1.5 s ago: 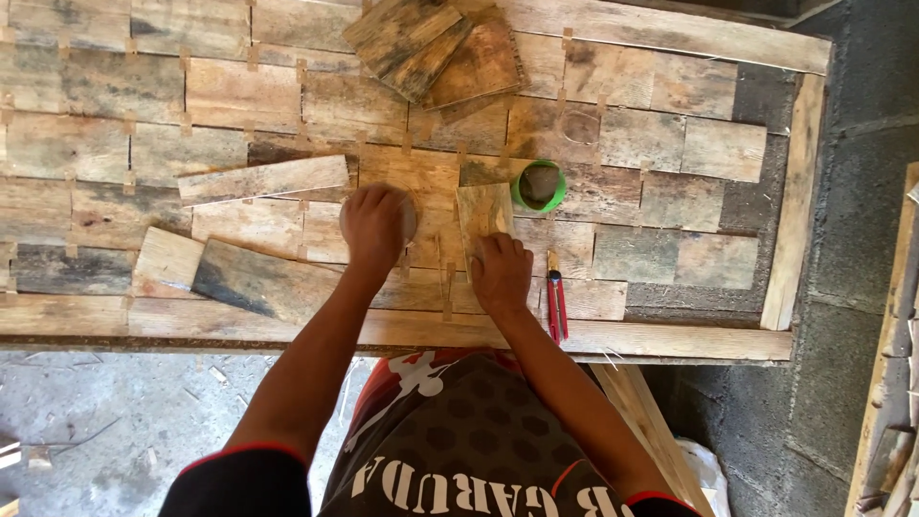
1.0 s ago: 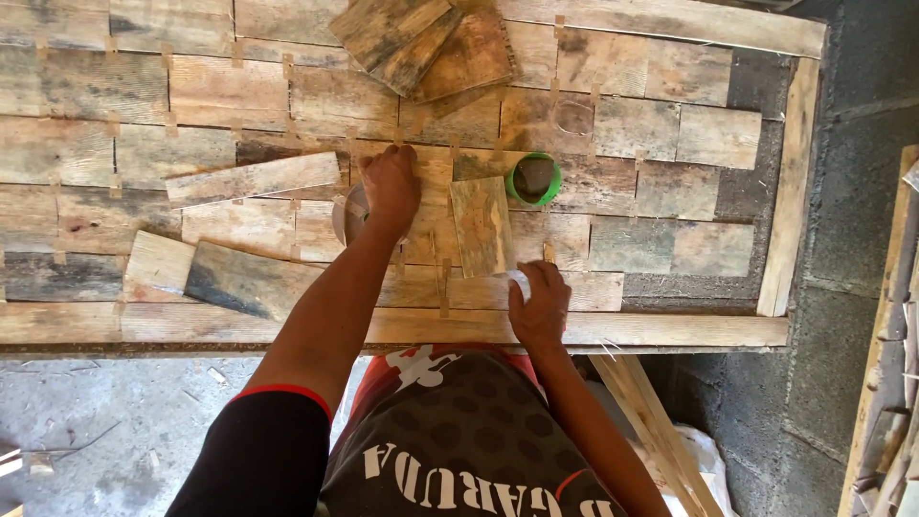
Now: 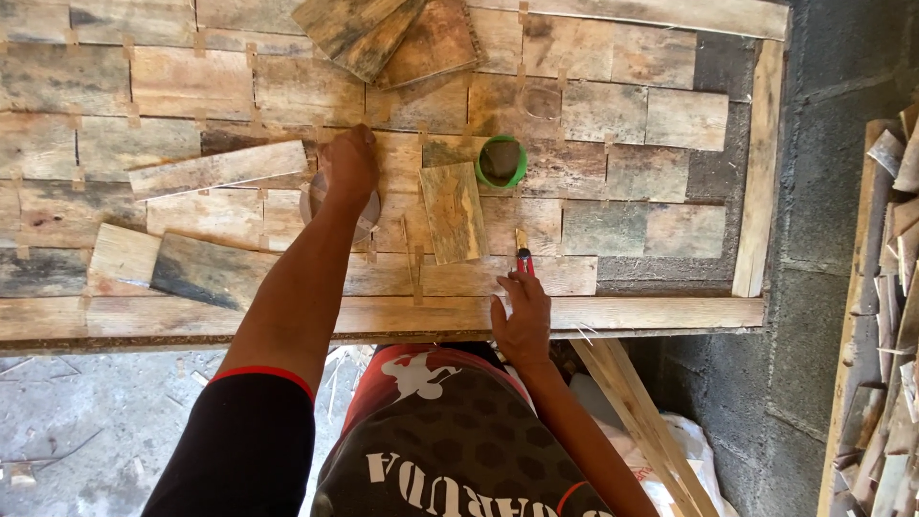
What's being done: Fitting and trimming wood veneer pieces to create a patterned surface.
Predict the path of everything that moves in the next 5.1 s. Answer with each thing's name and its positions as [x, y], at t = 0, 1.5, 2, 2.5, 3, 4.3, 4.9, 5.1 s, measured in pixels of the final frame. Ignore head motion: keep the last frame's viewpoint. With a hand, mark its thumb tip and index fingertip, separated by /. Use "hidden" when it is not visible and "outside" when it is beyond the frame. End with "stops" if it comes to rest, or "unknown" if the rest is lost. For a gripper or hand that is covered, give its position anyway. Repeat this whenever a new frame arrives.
red utility knife: [524, 266] [516, 269] [517, 285] [517, 285] [517, 285] [509, 257] [478, 258] [476, 272]
thin wood sliver: [408, 241] [399, 240] [475, 303] [557, 364] hidden hidden hidden hidden
strip of brown tape: hidden hidden hidden hidden hidden [259, 356] [373, 253] [406, 241]
left hand: [371, 157]/[372, 145] [408, 249]/[388, 235] [468, 293]/[458, 274] [383, 273]/[383, 269] [336, 265]/[332, 274] [245, 351]/[245, 349] [381, 252]/[381, 244] [412, 244]/[417, 229]
right hand: [494, 299]/[500, 278] [490, 304]/[495, 285] [481, 321]/[484, 295] [567, 375]/[568, 372] [538, 329]/[548, 309] [504, 275]/[511, 269] [477, 274]/[473, 257] [485, 281]/[480, 263]

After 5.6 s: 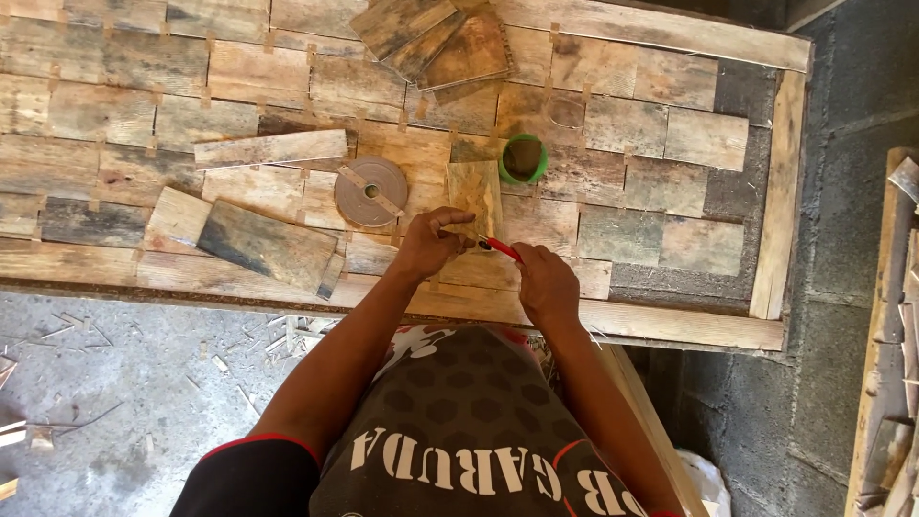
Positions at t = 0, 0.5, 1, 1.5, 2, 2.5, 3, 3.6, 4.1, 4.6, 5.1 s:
red utility knife: [503, 248] [502, 241] [492, 236] [520, 252] [524, 254] [512, 249] [502, 239] [501, 237] [516, 243] [528, 250] [508, 248]
strip of brown tape: [462, 233] [464, 228] [465, 228] [468, 210] [463, 222] [462, 221] [466, 223] [469, 221] [471, 208] [464, 220] [464, 226]
left hand: [460, 238]/[471, 217] [464, 235]/[476, 213] [468, 233]/[477, 214] [470, 223]/[469, 195] [468, 228]/[474, 210] [468, 229]/[472, 214] [468, 232]/[477, 206] [471, 229]/[480, 206] [470, 230]/[475, 192] [470, 223]/[469, 212] [466, 233]/[467, 221]
right hand: [518, 262]/[515, 247] [518, 255]/[516, 242] [512, 255]/[508, 239] [534, 274]/[534, 260] [537, 274]/[536, 254] [526, 265]/[524, 246] [518, 256]/[515, 236] [518, 254]/[513, 235] [533, 263]/[531, 244] [541, 270]/[540, 251] [527, 268]/[523, 245]

